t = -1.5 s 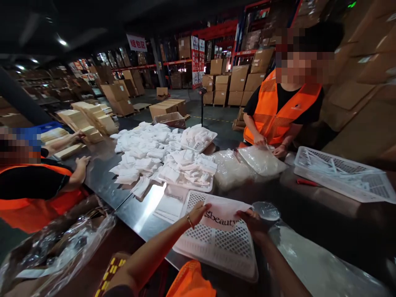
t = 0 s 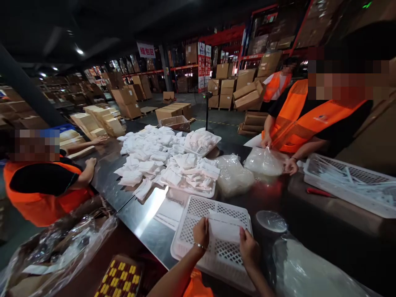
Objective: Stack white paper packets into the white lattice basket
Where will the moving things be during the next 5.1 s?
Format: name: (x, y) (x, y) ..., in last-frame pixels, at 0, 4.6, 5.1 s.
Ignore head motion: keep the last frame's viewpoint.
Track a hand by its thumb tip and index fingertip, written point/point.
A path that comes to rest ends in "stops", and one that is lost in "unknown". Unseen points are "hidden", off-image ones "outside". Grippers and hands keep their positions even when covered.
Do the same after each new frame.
white paper packet with printed logo: (170, 211) (213, 229) (216, 221)
left hand: (205, 218)/(209, 226) (206, 241)/(214, 228) (228, 252)/(230, 253)
right hand: (240, 228)/(237, 233) (228, 268)/(220, 261) (221, 237)/(220, 240)

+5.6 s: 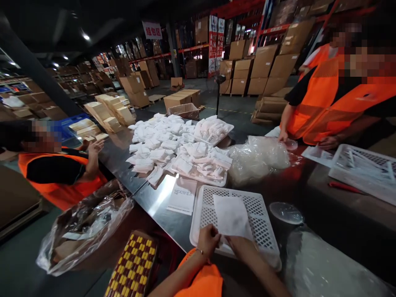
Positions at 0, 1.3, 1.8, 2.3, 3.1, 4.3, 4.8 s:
white paper packet with printed logo: (232, 218) (226, 229) (230, 230) (230, 233) (230, 219) (226, 214) (231, 222)
left hand: (217, 236)/(217, 235) (203, 235)/(206, 239) (219, 232)/(230, 232) (215, 233)/(226, 234) (215, 222)/(219, 227) (223, 218)/(229, 209) (219, 211)/(222, 201)

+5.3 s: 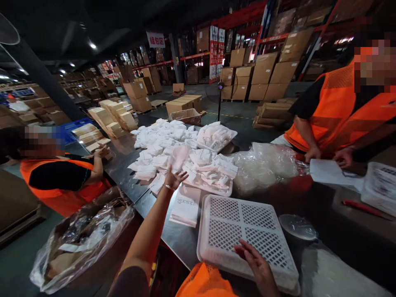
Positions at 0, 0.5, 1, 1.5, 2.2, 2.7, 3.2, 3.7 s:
clear plastic bag of silicone pads: (340, 276) (340, 276) outside outside outside outside stops
white paper packet with printed logo: (186, 205) (186, 205) (186, 205) (188, 208) (189, 205) (188, 214) (212, 215) (221, 235)
clear oval silicone pad: hidden hidden hidden hidden hidden hidden (297, 239) (258, 233)
left hand: (189, 174)/(185, 170) (180, 218)/(189, 216) (186, 215)/(187, 215) (185, 216)/(187, 215) (184, 198)/(183, 196) (190, 215)/(192, 218) (211, 209)/(215, 211) (220, 231)/(220, 234)
right hand: (246, 252)/(237, 241) outside outside outside outside outside (302, 249)/(295, 244) (271, 244)/(266, 241)

